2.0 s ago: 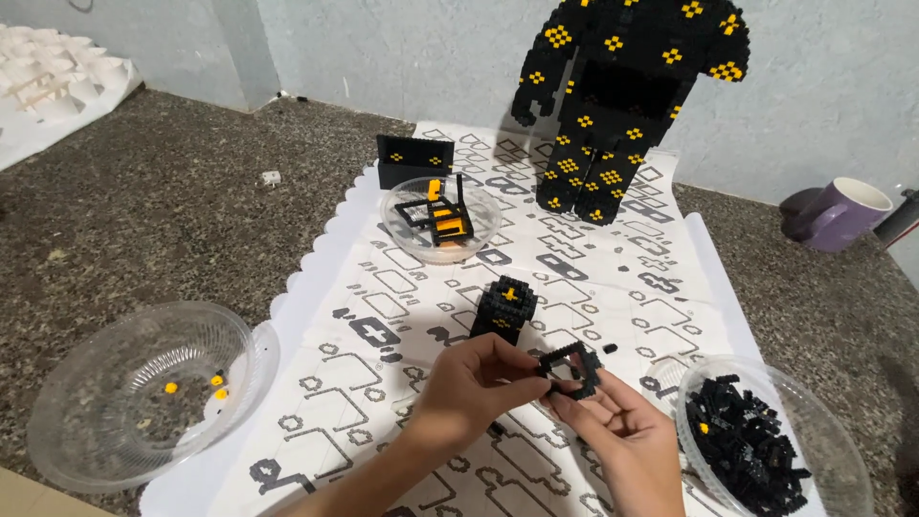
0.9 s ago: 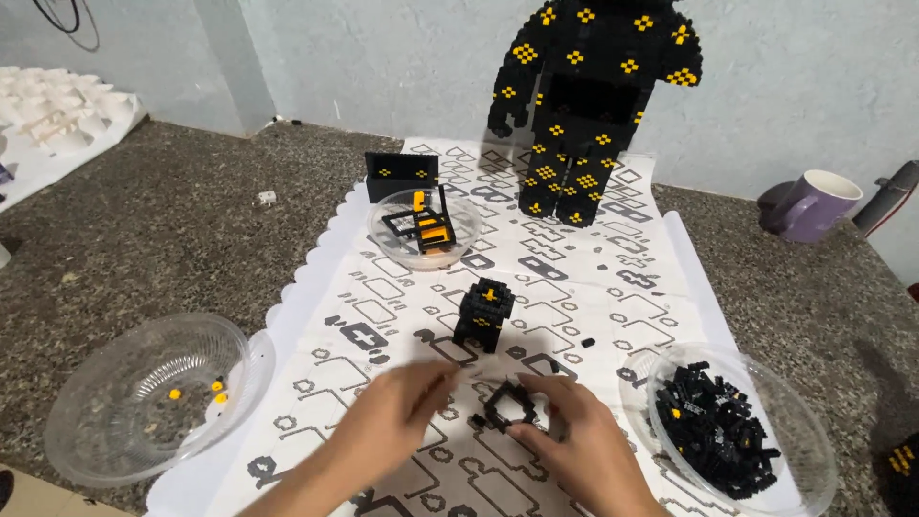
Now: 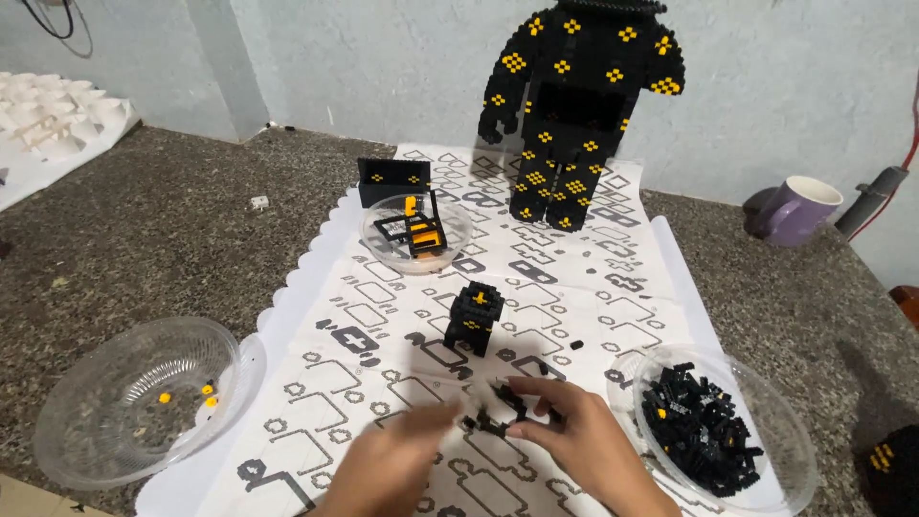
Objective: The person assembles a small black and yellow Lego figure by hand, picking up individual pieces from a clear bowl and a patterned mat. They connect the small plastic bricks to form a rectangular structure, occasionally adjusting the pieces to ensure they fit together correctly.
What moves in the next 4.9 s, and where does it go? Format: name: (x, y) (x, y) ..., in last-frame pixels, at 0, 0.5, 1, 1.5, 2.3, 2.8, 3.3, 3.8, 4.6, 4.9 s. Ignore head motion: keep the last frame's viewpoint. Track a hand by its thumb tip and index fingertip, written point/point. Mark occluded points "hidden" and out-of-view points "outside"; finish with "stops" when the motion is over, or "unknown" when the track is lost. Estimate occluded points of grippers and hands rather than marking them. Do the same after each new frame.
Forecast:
black square brick frame: (501, 408) (503, 411) (501, 411) (500, 414) (500, 414) (500, 412) (510, 388) (497, 389) (420, 316) (415, 332)
small white plastic hammer: (459, 404) (489, 423) (474, 382) (470, 387) (466, 382) (470, 384) hidden hidden (425, 408) (425, 408)
left hand: (448, 413)/(457, 409) (451, 454)/(489, 432) (457, 401)/(468, 390) (455, 408)/(466, 402) (458, 383)/(461, 385) (461, 393)/(465, 386) (428, 403)/(432, 378) (497, 396)/(502, 369) (408, 306)/(402, 283) (409, 314)/(416, 299)
right hand: (504, 427)/(507, 385) (516, 439)/(503, 386) (512, 438)/(509, 386) (513, 437)/(509, 387) (513, 437)/(506, 384) (513, 437)/(505, 384) (523, 413)/(526, 354) (511, 418)/(515, 358) (479, 435)/(474, 409) (490, 406)/(488, 395)

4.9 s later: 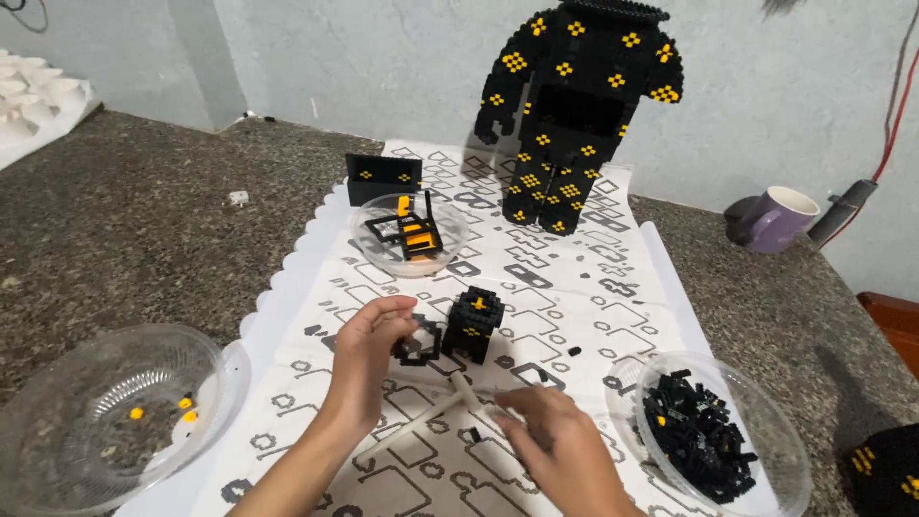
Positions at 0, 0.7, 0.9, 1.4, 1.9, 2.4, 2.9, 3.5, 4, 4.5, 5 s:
black square brick frame: (416, 340) (432, 344) (469, 384) (501, 433) (503, 444) (508, 422) (509, 438) (513, 427) (524, 434) stops
clear bowl of black bricks: (714, 435) (716, 428) (705, 406) (622, 351) (630, 346) stops
left hand: (411, 321)/(417, 305) (417, 330)/(431, 314) (467, 368)/(474, 357) (508, 418)/(500, 403) (515, 484)/(516, 422) (515, 455)/(523, 400) (514, 478)/(512, 421) (500, 456)/(496, 433) (509, 464)/(509, 438) (502, 444)/(505, 428) (533, 472)/(538, 438)
right hand: (495, 417)/(491, 404) (655, 454)/(681, 402) (640, 444)/(643, 412) (579, 398)/(580, 375) (598, 400)/(601, 372) (600, 402)/(599, 382) (605, 400)/(601, 375) (597, 404)/(603, 379) (620, 390)/(627, 364) (619, 391)/(623, 371) (529, 463)/(538, 398)

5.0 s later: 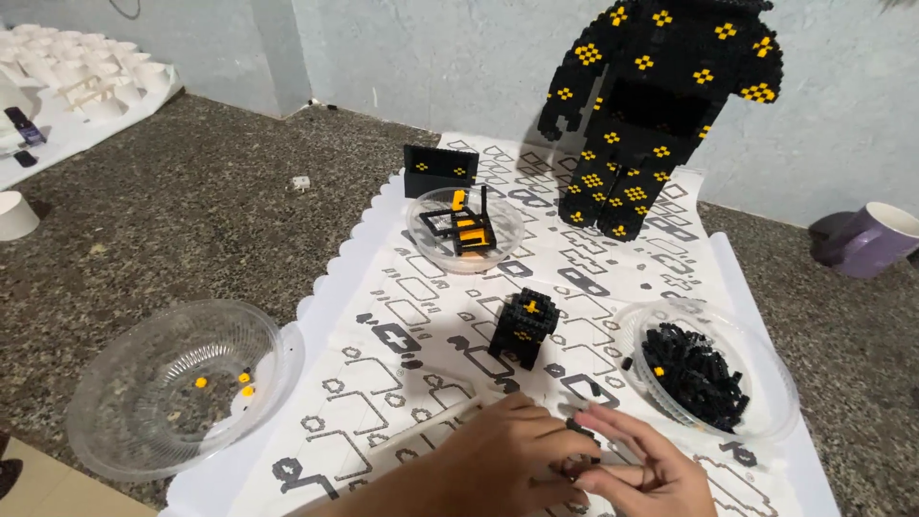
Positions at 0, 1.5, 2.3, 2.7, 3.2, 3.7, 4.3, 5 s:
clear bowl of black bricks: (707, 375) (797, 461) (816, 483) (819, 475) (820, 476) (788, 461) (747, 430) (747, 429)
narrow black brick strip: hidden hidden hidden hidden hidden (551, 419) (539, 396) (547, 385)
left hand: (587, 492)/(593, 457) (568, 455)/(566, 448) (571, 459)/(570, 451) (570, 454)/(569, 448) (572, 462)/(571, 449) (548, 427)/(552, 417) (533, 397)/(547, 392) (540, 388)/(550, 381)
right hand: (577, 479)/(591, 412) outside/(753, 502) outside (778, 501)/(794, 460) (763, 501)/(762, 474) (747, 470)/(735, 437) (697, 433)/(685, 412) (694, 432)/(683, 417)

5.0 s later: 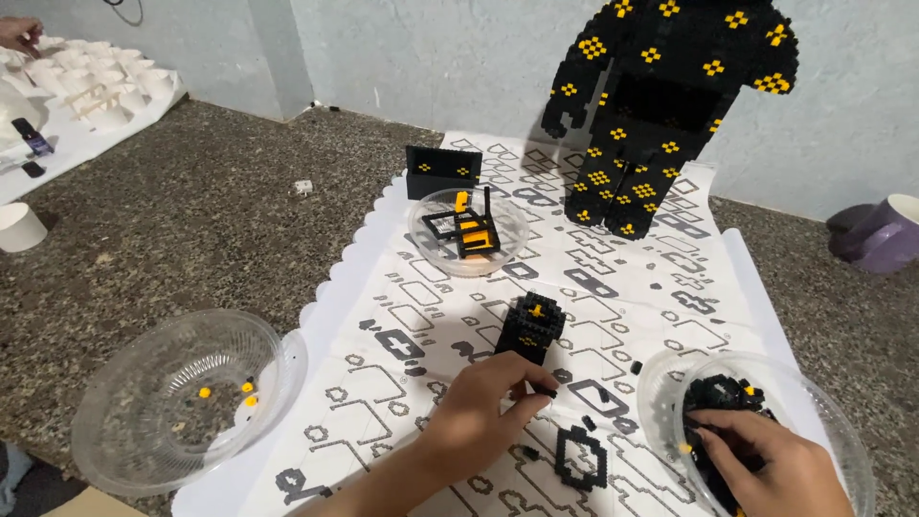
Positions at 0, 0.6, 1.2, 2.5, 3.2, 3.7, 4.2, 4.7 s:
narrow black brick strip: (550, 393) (559, 391) (550, 399) (546, 395) (585, 412) stops
small black brick: hidden hidden hidden (660, 409) (594, 416) hidden hidden hidden
left hand: (543, 397)/(553, 389) (556, 405)/(561, 389) (553, 411)/(555, 397) (547, 402)/(548, 395) (571, 413)/(584, 405) stops
right hand: (705, 438)/(694, 422) (704, 440)/(692, 420) (709, 422)/(703, 423) (675, 424)/(666, 403) (606, 428)/(597, 402) stops

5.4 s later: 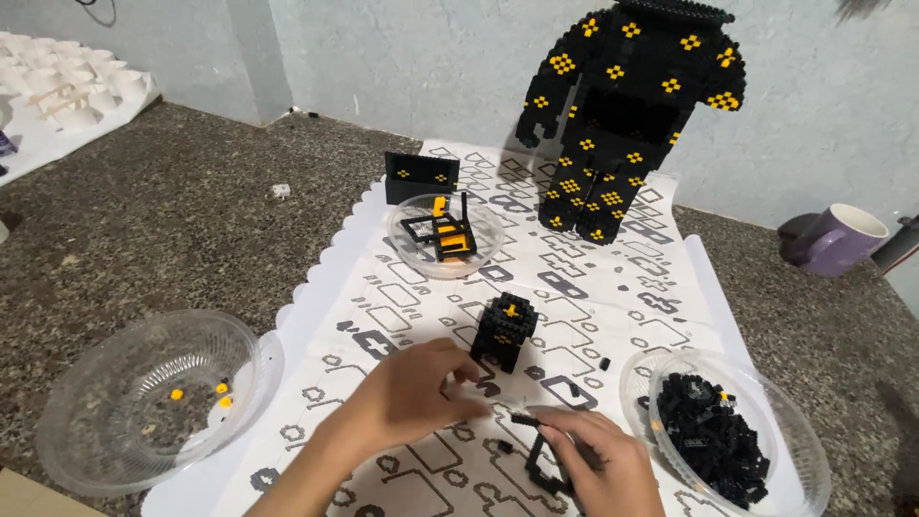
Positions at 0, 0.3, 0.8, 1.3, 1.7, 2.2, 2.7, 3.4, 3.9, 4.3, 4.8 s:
small white plastic hammer: (491, 402) (469, 404) (517, 395) (518, 395) (516, 395) (513, 398) (514, 393) (510, 404) (514, 397) (486, 401) (489, 412)
narrow black brick strip: (526, 419) (519, 420) (528, 423) (521, 421) (521, 422) (523, 423) (519, 421) (522, 424) (521, 423) (518, 420) (553, 404)
left hand: (489, 409)/(480, 387) (445, 431)/(438, 403) (521, 400)/(509, 425) (517, 398)/(504, 421) (519, 407)/(512, 419) (507, 412)/(511, 426) (522, 405)/(507, 417) (509, 416)/(503, 419) (522, 406)/(514, 414) (483, 404)/(490, 409) (543, 399)/(544, 392)
right hand: (545, 431)/(529, 415) (532, 438)/(527, 423) (533, 429)/(530, 410) (535, 431)/(531, 409) (537, 431)/(531, 406) (538, 433)/(529, 409) (535, 431)/(530, 409) (536, 431)/(528, 407) (535, 433)/(531, 411) (536, 431)/(531, 406) (572, 415)/(573, 389)

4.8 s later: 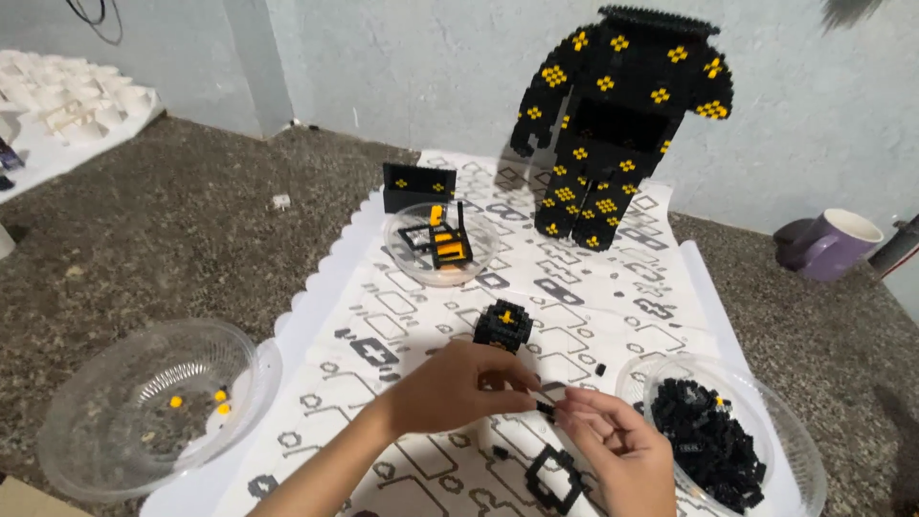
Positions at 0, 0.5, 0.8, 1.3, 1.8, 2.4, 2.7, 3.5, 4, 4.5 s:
narrow black brick strip: (546, 409) (530, 383) (535, 393) (543, 414) (547, 423) (546, 419) (548, 417) (558, 415) (556, 415) (559, 409)
left hand: (535, 404)/(536, 397) (517, 379)/(527, 383) (520, 386)/(524, 387) (529, 404)/(533, 404) (530, 411)/(538, 413) (535, 440)/(539, 403) (532, 416)/(540, 396) (492, 352)/(512, 348) (504, 355)/(519, 353) (531, 390)/(532, 379)
right hand: (565, 420)/(567, 395) (613, 407)/(611, 380) (553, 432)/(546, 412) (553, 429)/(552, 407) (540, 432)/(543, 413) (546, 430)/(547, 422) (548, 429)/(548, 421) (555, 427)/(552, 408) (553, 422)/(549, 410) (561, 422)/(547, 400)

